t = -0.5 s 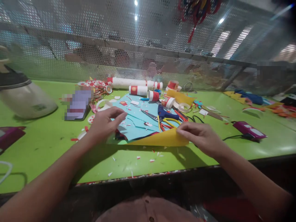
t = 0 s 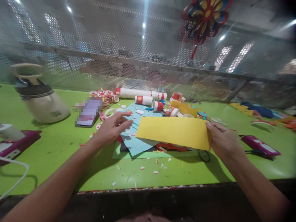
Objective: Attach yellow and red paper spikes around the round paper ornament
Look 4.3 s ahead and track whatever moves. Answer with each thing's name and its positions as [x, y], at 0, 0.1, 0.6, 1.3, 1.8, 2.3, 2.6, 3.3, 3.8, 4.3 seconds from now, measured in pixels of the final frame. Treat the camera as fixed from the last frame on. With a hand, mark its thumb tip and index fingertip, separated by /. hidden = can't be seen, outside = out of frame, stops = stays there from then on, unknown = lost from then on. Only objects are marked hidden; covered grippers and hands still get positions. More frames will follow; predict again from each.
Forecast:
yellow paper sheet: [173, 131] [171, 135] [171, 132] [169, 128] [146, 132] [142, 129] [143, 133] [145, 148] [148, 147] [148, 148]
stack of blue and colored paper sheets: [138, 128] [154, 126] stops
left hand: [133, 122]/[132, 118] [135, 126]/[133, 119] [145, 139]/[146, 142] [140, 128]/[149, 133] [146, 138]/[147, 139] [138, 133]/[129, 141] [138, 166]/[141, 165] [136, 180]/[136, 184] [138, 172]/[135, 177] [139, 174]/[135, 181]

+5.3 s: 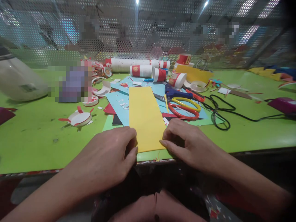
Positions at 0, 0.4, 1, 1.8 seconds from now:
left hand: [135, 146]/[129, 152] [134, 153]/[147, 149] [142, 168]/[150, 152] [131, 172]/[136, 155]
right hand: [165, 141]/[169, 144] [168, 142]/[159, 140] [168, 162]/[152, 151] [193, 156]/[166, 148]

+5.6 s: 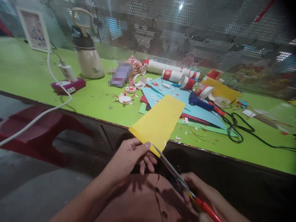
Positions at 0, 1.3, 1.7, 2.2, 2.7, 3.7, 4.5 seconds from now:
yellow paper sheet: [160, 123] [163, 124] [164, 122] [163, 124] [163, 124] [168, 121] [167, 121]
red and yellow handled scissors: hidden [179, 187] [175, 182] [172, 184] [173, 183] [192, 191] [189, 188]
left hand: [154, 144]/[154, 152] [150, 142]/[154, 147] [149, 138]/[152, 145] [145, 136]/[147, 145] [144, 136]/[146, 144] [169, 144]/[168, 150] [168, 145]/[166, 151]

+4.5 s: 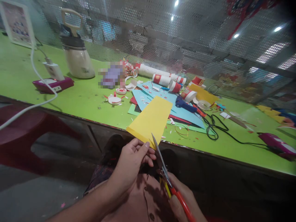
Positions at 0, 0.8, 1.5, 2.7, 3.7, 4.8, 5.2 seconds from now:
left hand: [152, 143]/[151, 148] [152, 143]/[151, 150] [152, 143]/[150, 149] [148, 143]/[147, 148] [147, 142]/[146, 146] [146, 142]/[146, 144] [146, 142]/[146, 144]
right hand: [169, 198]/[158, 174] [169, 198]/[157, 175] [169, 200]/[157, 177] [168, 202]/[156, 178] [170, 202]/[156, 181] [168, 187]/[154, 183] [174, 192]/[154, 184]

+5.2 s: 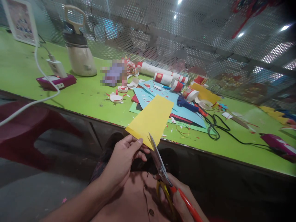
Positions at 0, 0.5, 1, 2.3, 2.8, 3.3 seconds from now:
yellow paper sheet: [152, 120] [153, 121] [151, 122] [157, 130] [162, 136] [166, 135]
red and yellow handled scissors: [166, 180] [166, 180] [163, 180] [162, 184] [162, 183] hidden
left hand: [147, 139]/[146, 142] [146, 139]/[145, 141] [138, 137]/[138, 141] [131, 134]/[123, 143] [134, 134]/[126, 143] [131, 137]/[129, 142]
right hand: [174, 189]/[154, 181] [171, 189]/[154, 183] [167, 193]/[152, 181] [167, 203]/[156, 179] [168, 198]/[153, 181] unknown

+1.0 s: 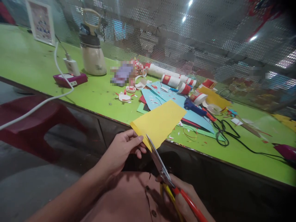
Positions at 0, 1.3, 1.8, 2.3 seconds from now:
yellow paper sheet: [160, 123] [165, 132] [170, 138] [175, 137]
left hand: [147, 137]/[146, 141] [140, 133]/[132, 142] [142, 134]/[135, 142] [140, 136]/[137, 141]
right hand: [175, 195]/[158, 182] [174, 205]/[161, 180] [177, 201]/[159, 182] unknown

